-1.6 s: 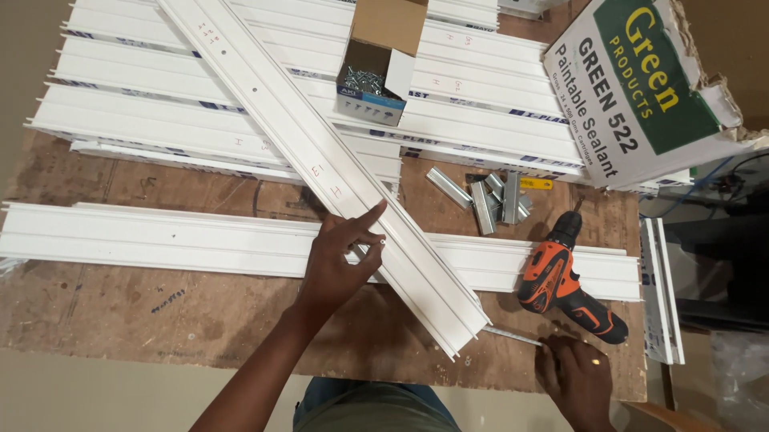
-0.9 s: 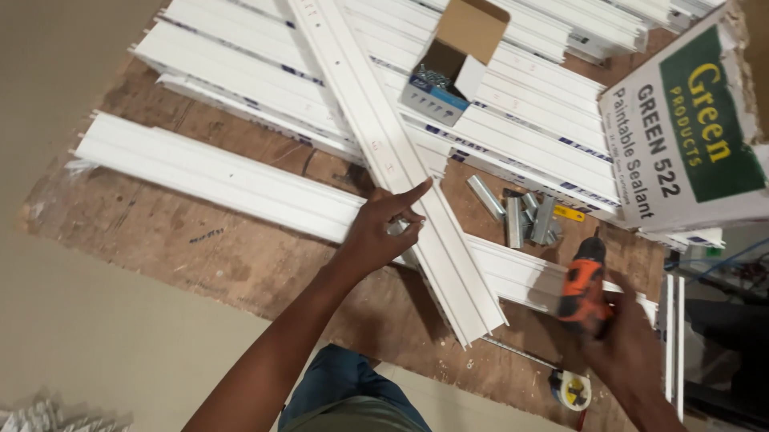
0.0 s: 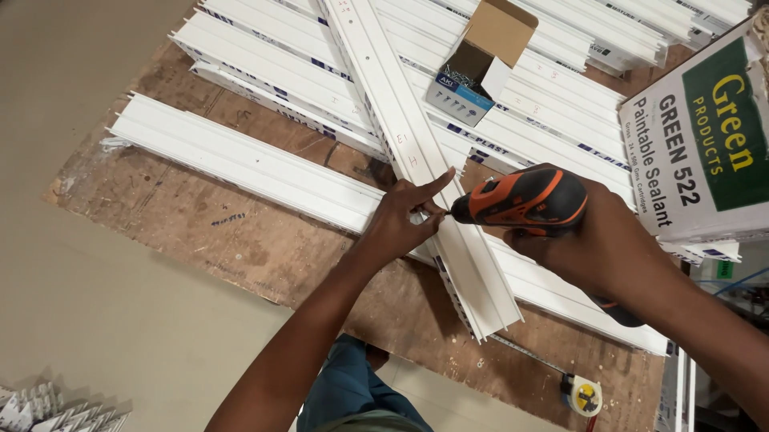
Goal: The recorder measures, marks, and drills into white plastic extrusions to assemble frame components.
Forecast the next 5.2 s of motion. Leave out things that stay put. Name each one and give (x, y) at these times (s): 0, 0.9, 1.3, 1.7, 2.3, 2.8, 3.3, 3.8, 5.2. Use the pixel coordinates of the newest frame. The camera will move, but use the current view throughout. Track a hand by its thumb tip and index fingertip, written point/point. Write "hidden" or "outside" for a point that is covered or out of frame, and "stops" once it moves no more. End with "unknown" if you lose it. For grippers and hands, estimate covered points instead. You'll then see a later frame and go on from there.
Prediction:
orange and black cordless drill: (535, 206) (504, 178) (500, 171) (517, 178) (512, 177) (509, 175) (509, 174) (504, 173) (499, 176)
long white plastic profile: (395, 121) (398, 116) (421, 115) stops
left hand: (442, 222)/(455, 172) (427, 217)/(452, 171) (474, 118)/(500, 106) (550, 136)/(571, 148) (537, 136)/(558, 142) (527, 129)/(547, 146) (525, 131)/(543, 146) (517, 132)/(538, 146) (508, 136)/(531, 144)
right hand: (505, 241)/(498, 203) (488, 220)/(493, 189) (490, 218)/(500, 179) (490, 217)/(496, 187) (493, 215)/(506, 185) (493, 212)/(508, 186) (490, 211)/(504, 181) (495, 216)/(505, 181) (492, 217)/(506, 173)

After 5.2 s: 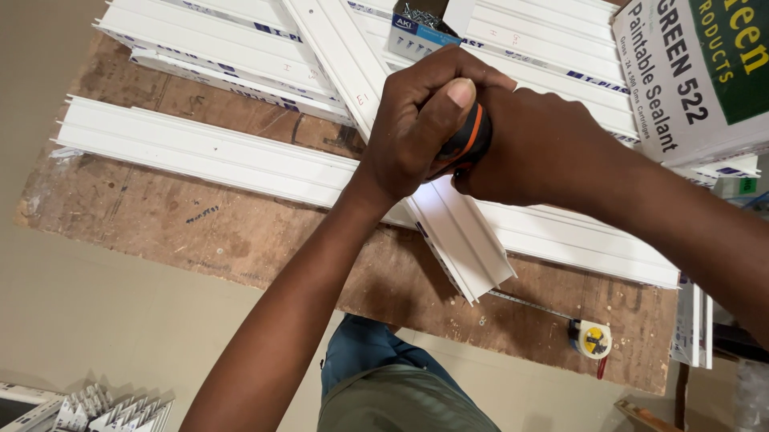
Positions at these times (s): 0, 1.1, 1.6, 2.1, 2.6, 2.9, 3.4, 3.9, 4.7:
orange and black cordless drill: (469, 138) (468, 148) (474, 140) (491, 87) (485, 77) (482, 77) (446, 76) (444, 74) (435, 62)
left hand: (463, 93)/(499, 95) (350, 227)/(348, 231) (369, 254)/(373, 229) (401, 149)/(398, 140) (402, 147)/(401, 137) (405, 144)/(401, 136) (381, 143)/(399, 132) (379, 146)/(398, 130) (381, 146)/(392, 131)
right hand: (469, 184)/(481, 130) (490, 190)/(495, 157) (481, 194)/(478, 153) (477, 149)/(476, 110) (468, 144)/(465, 113) (470, 144)/(455, 108) (452, 137)/(463, 100) (448, 137)/(467, 94) (443, 129)/(452, 92)

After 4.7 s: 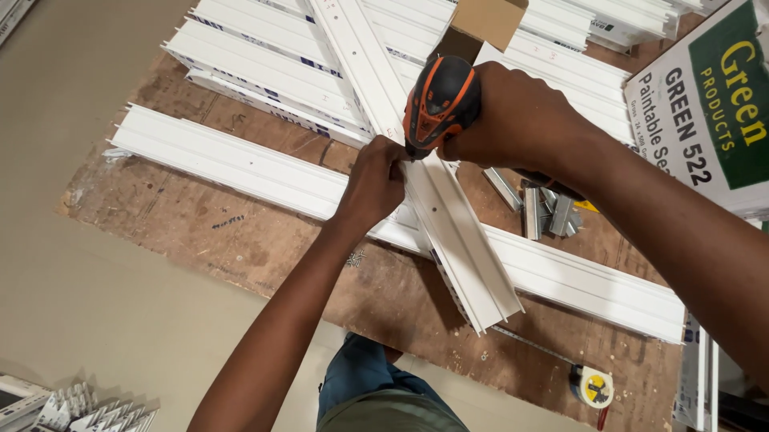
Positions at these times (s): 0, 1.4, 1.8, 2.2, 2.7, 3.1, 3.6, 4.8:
left hand: (394, 172)/(405, 160) (456, 46)/(474, 60) (453, 46)/(475, 63) (455, 46)/(472, 62) (446, 50)/(469, 62) (440, 56)/(445, 84) (446, 61)/(445, 85) (443, 65)/(439, 100)
right hand: (449, 160)/(460, 130) (442, 151)/(455, 105) (443, 150)/(449, 112) (443, 151)/(457, 103) (443, 152)/(450, 111) (445, 153)/(458, 110) (445, 157)/(454, 107) (448, 160)/(462, 122)

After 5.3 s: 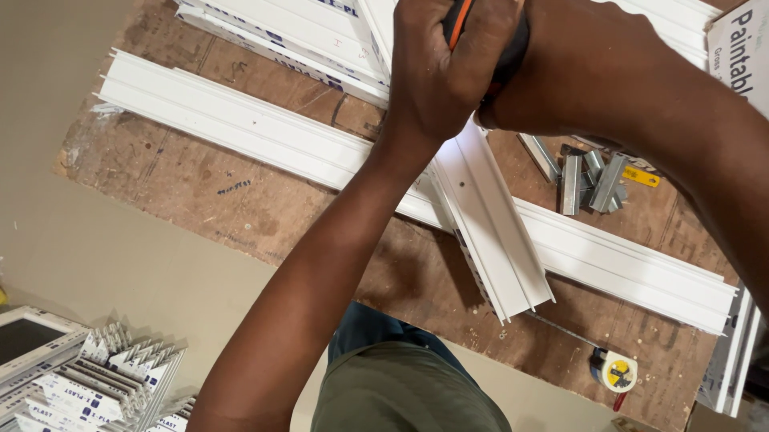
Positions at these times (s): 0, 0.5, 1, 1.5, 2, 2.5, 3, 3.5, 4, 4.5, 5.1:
orange and black cordless drill: (508, 53) (508, 52) (509, 53) (499, 56) (634, 87) (627, 197) (618, 202) (616, 208) stops
long white plastic profile: (387, 48) (387, 48) (387, 48) (387, 48) (419, 68) (411, 65) (415, 72) (449, 96) (407, 25) (397, 22) (392, 16)
left hand: outside/(498, 33) (505, 3)/(487, 49) outside/(527, 13) outside (430, 77)/(385, 81) (420, 71)/(395, 101) (416, 66)/(403, 93) (384, 60)/(452, 51) (379, 40)/(395, 62) (402, 97)/(379, 76) (402, 95)/(379, 77)
right hand: (492, 125)/(499, 71) (493, 127)/(511, 71) (485, 116)/(506, 49) (489, 116)/(499, 72) (589, 148)/(604, 52) (610, 231)/(648, 152) (597, 236)/(631, 179) (504, 303)/(506, 204) (453, 234)/(474, 146) (515, 175)/(540, 137) (538, 155)/(556, 148)

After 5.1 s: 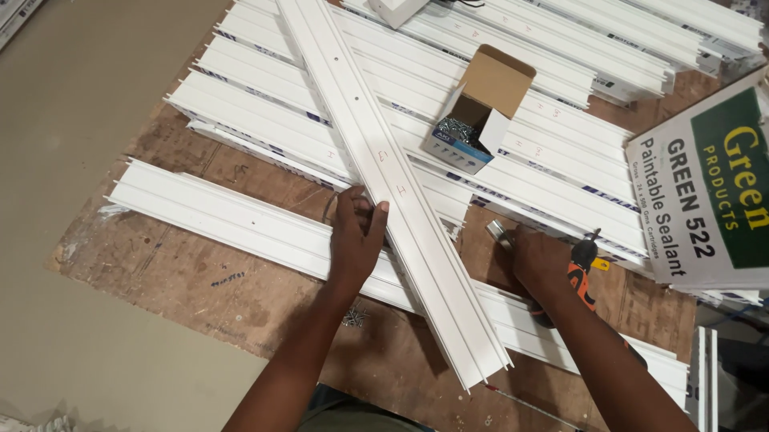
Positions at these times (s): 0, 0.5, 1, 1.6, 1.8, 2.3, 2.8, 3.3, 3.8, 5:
long white plastic profile: (377, 146) (376, 147) (382, 149) (386, 162) stops
short steel channel insert: hidden (518, 262) (529, 392) (505, 406) (497, 402) (494, 398) (485, 389) hidden hidden hidden
left hand: (386, 207)/(365, 189) (385, 207)/(366, 189) (395, 205)/(370, 193) (425, 194)/(347, 171) stops
right hand: (504, 248)/(519, 242) (536, 256)/(543, 241) (564, 431)/(566, 420) outside outside outside/(526, 428) (507, 410)/(498, 388) (492, 381)/(486, 369) (565, 415)/(572, 404) outside

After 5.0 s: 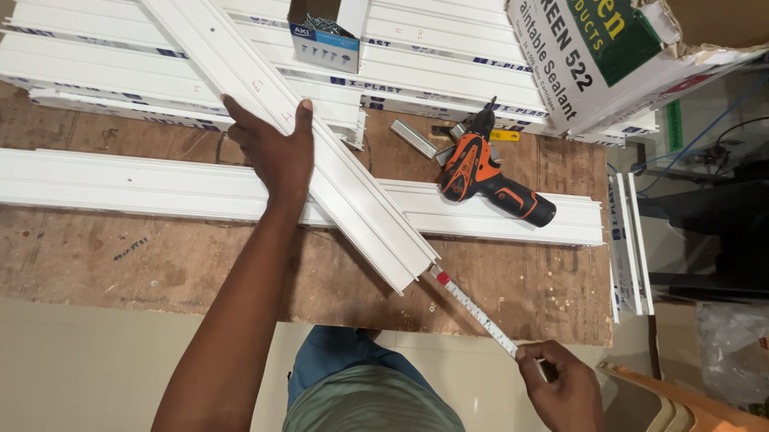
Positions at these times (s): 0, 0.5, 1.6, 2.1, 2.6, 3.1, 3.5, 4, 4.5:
white and yellow tape measure: (547, 370) (550, 381) (524, 353) (499, 322) (463, 293) (446, 286) (445, 287) (458, 298) (591, 389)
right hand: (524, 356)/(526, 352) (525, 366)/(529, 369) (502, 341)/(507, 342) (481, 315)/(480, 316) (452, 284)/(449, 290) (435, 270)/(436, 280) (434, 269)/(435, 279) (450, 276)/(447, 286) (567, 368)/(571, 374)

